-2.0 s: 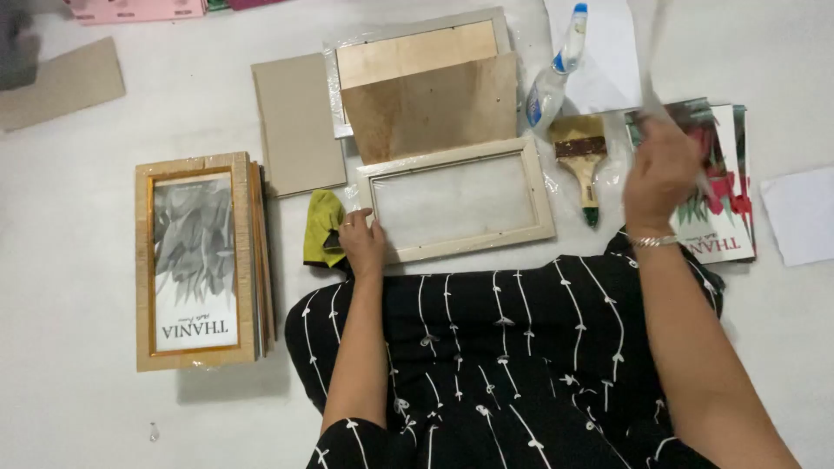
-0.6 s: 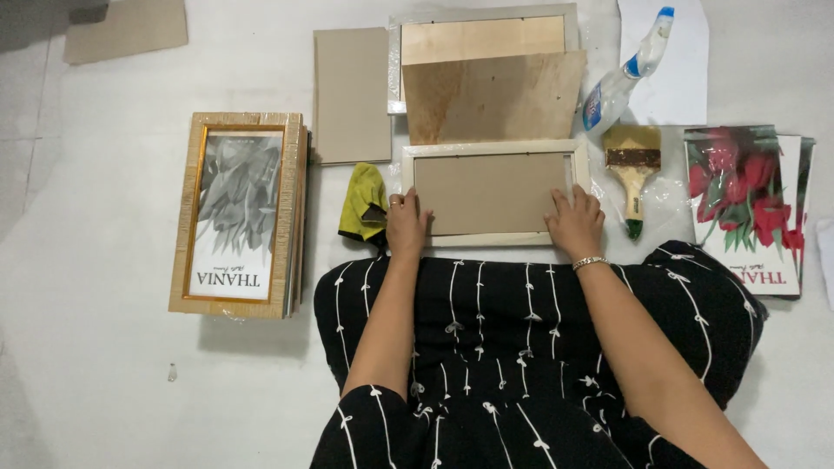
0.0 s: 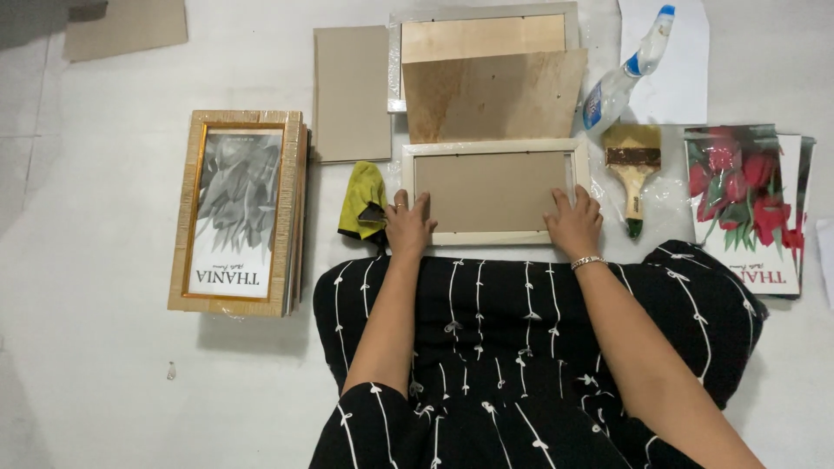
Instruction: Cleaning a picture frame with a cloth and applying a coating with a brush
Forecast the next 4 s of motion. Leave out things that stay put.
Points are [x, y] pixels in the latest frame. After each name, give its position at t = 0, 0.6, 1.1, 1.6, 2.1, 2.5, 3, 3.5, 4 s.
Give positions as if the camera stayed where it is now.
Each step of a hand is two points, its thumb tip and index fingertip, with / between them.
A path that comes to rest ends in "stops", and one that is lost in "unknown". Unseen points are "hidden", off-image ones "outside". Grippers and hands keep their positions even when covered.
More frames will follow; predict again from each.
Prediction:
clear plastic sheet: [639, 189] [639, 189] [639, 189] [639, 189] [635, 199] [637, 195] [547, 184] [545, 176] [522, 202]
wide wooden paintbrush: [632, 168] [632, 168] [632, 168] [637, 175] [710, 149] [757, 141] [642, 165] [653, 172] [651, 186]
left hand: [434, 222]/[426, 195] [437, 224]/[424, 193] [438, 220]/[423, 191] [491, 223]/[496, 205] [630, 270]/[636, 254] [616, 237]/[622, 203] [506, 180]/[495, 182] [505, 147]/[479, 155] [462, 180]/[464, 169]
right hand: [546, 215]/[555, 191] [547, 217]/[557, 192] [642, 189]/[644, 183] [628, 217]/[645, 208] [671, 196]/[685, 198] [695, 185]/[716, 190] [628, 210]/[648, 203] [627, 197]/[642, 178] [595, 203]/[600, 194]

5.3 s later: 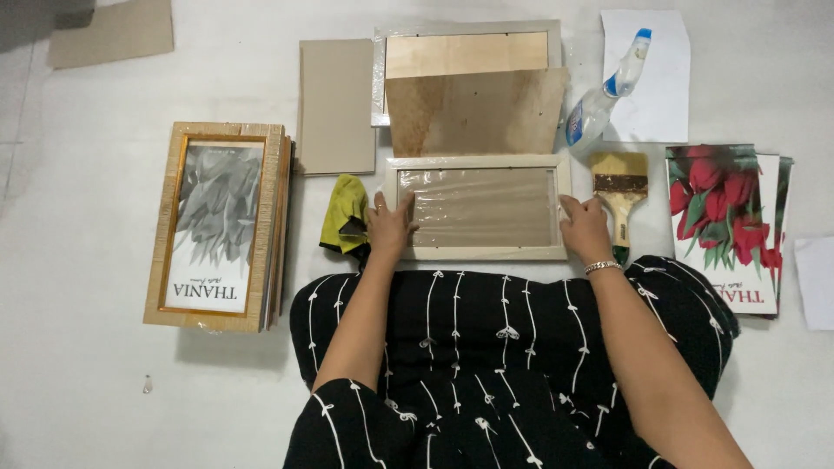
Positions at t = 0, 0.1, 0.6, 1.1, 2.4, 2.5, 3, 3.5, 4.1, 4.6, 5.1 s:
plywood backing board: [474, 113] [474, 113] [474, 113] [474, 113] [483, 123] [486, 122] [475, 128] [482, 196] [516, 212] [536, 209] [523, 209]
left hand: [417, 226]/[411, 193] [414, 226]/[410, 194] [408, 235]/[408, 195] [410, 234]/[408, 194] [419, 240]/[411, 212] [417, 238]/[408, 209] [414, 234]/[405, 208] [378, 205]/[393, 212] [423, 230]/[422, 215] [412, 228]/[404, 201] [414, 231]/[409, 203]
right hand: [562, 223]/[562, 200] [563, 223]/[565, 196] [560, 224]/[564, 196] [552, 224]/[551, 204] [564, 116]/[600, 88] [560, 117]/[597, 87] [572, 107]/[568, 103] [579, 178]/[575, 175] [606, 199]/[610, 188] [624, 200]/[631, 186] [580, 213]/[622, 186]

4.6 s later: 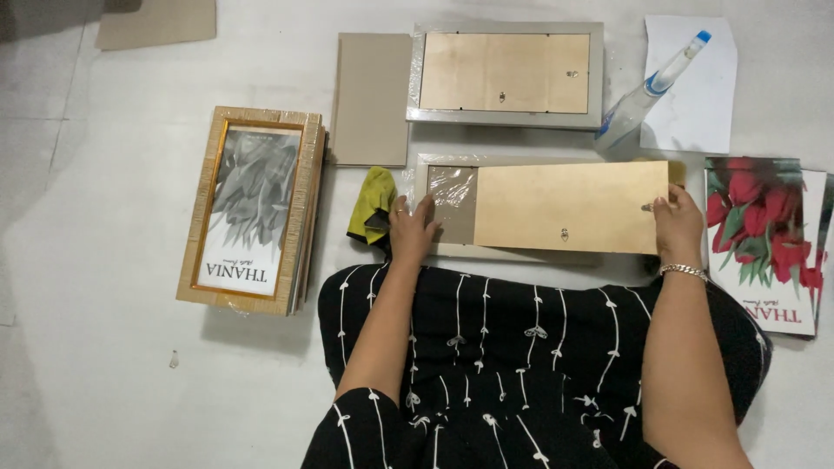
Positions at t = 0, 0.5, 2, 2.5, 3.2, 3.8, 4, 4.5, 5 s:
plywood backing board: [571, 206] [558, 206] [518, 212] [515, 213] [513, 207] [509, 207] stops
left hand: [438, 222]/[430, 195] [438, 225]/[435, 197] [449, 237]/[435, 202] [444, 236]/[433, 203] [444, 229]/[432, 198] [442, 228]/[430, 198] [441, 229]/[429, 200] stops
right hand: [659, 203]/[667, 189] [611, 214]/[657, 189] [566, 222]/[607, 200] [561, 221]/[601, 199] [567, 249]/[576, 202] [554, 240]/[569, 204] [550, 239]/[564, 204] [550, 243]/[581, 199] [550, 246]/[588, 195]

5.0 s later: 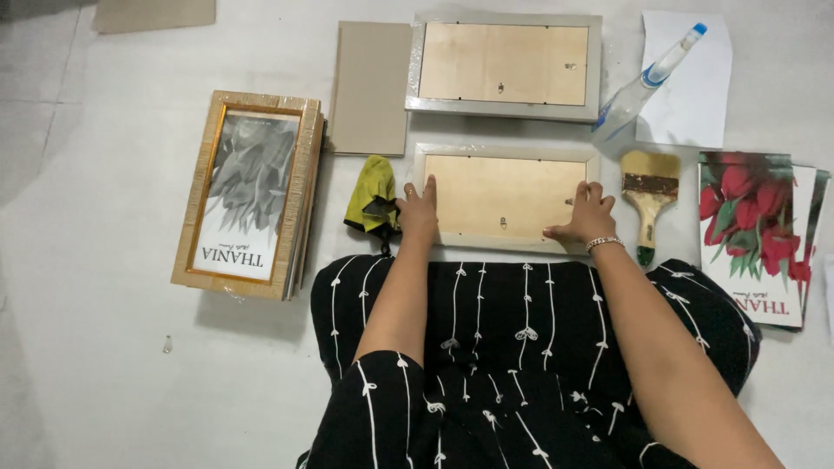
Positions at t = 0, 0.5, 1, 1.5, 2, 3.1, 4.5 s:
left hand: [435, 219]/[428, 179] [497, 220]/[506, 181] [496, 224]/[498, 184] [429, 220]/[403, 208] [428, 219]/[409, 212] [454, 223]/[454, 223] [461, 203]/[457, 179]
right hand: [545, 232]/[583, 183] [548, 238]/[586, 191] [544, 237]/[583, 190] [556, 224]/[579, 192] [570, 227]/[592, 200] [547, 236]/[546, 234] [528, 227]/[541, 200]

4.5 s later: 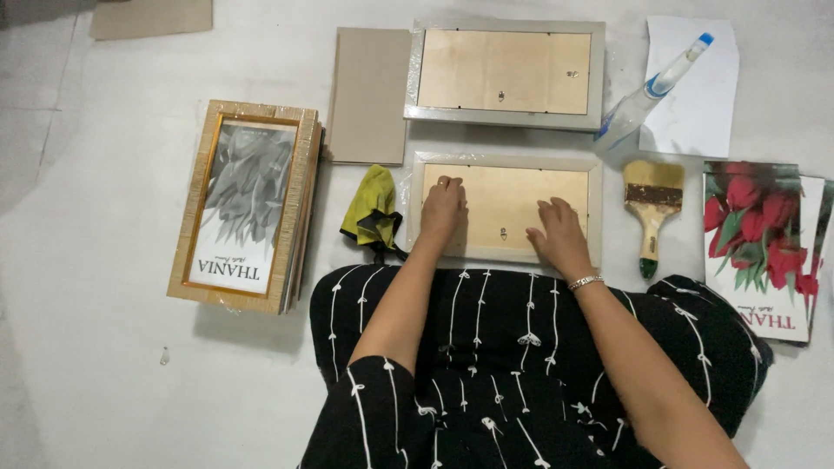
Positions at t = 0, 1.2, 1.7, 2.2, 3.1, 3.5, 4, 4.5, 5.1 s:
wide wooden paintbrush: [652, 206] [652, 206] [652, 206] [652, 206] [652, 206] [652, 206] [652, 206] [652, 206] [665, 221]
left hand: [462, 206]/[458, 182] [465, 193]/[464, 175] [466, 193]/[465, 177] [470, 210]/[457, 178] [429, 236]/[421, 220] [436, 234]/[424, 218] [438, 235]/[428, 219] [439, 234]/[429, 214] [410, 225]/[397, 204]
right hand: [529, 230]/[542, 204] [520, 240]/[532, 210] [522, 241]/[533, 211] [523, 241]/[534, 212] [594, 239]/[600, 226] [594, 239]/[601, 230] [595, 240]/[603, 233] [596, 240]/[604, 231] [647, 244]/[673, 235]

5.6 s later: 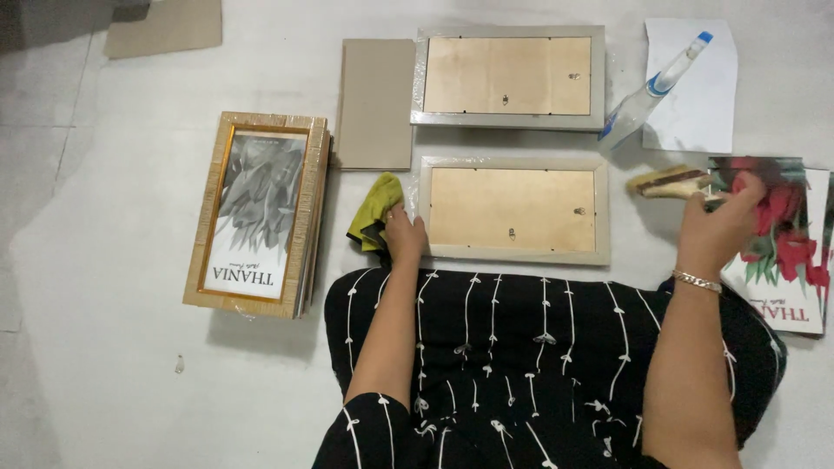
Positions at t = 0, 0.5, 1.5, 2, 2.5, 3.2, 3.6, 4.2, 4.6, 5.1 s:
wide wooden paintbrush: [682, 186] [665, 209] [607, 193] [601, 237] [452, 226] [616, 231] [470, 227] [463, 157] [448, 176] [455, 174]
left hand: [416, 219]/[402, 207] [410, 220]/[391, 206] [428, 213]/[407, 199] [429, 208]/[407, 197] [411, 199]/[404, 193] [421, 202]/[409, 196] [408, 197]/[396, 197] [404, 194]/[392, 194] [415, 200]/[414, 197] [412, 219]/[398, 198]
right hand: [698, 199]/[741, 176] [665, 199]/[670, 188] [596, 199]/[596, 174] [600, 249]/[593, 233] [447, 236]/[442, 219] [597, 236]/[630, 246] [465, 235]/[462, 220] [452, 161]/[458, 151] [440, 178]/[444, 168] [461, 184]/[453, 174]

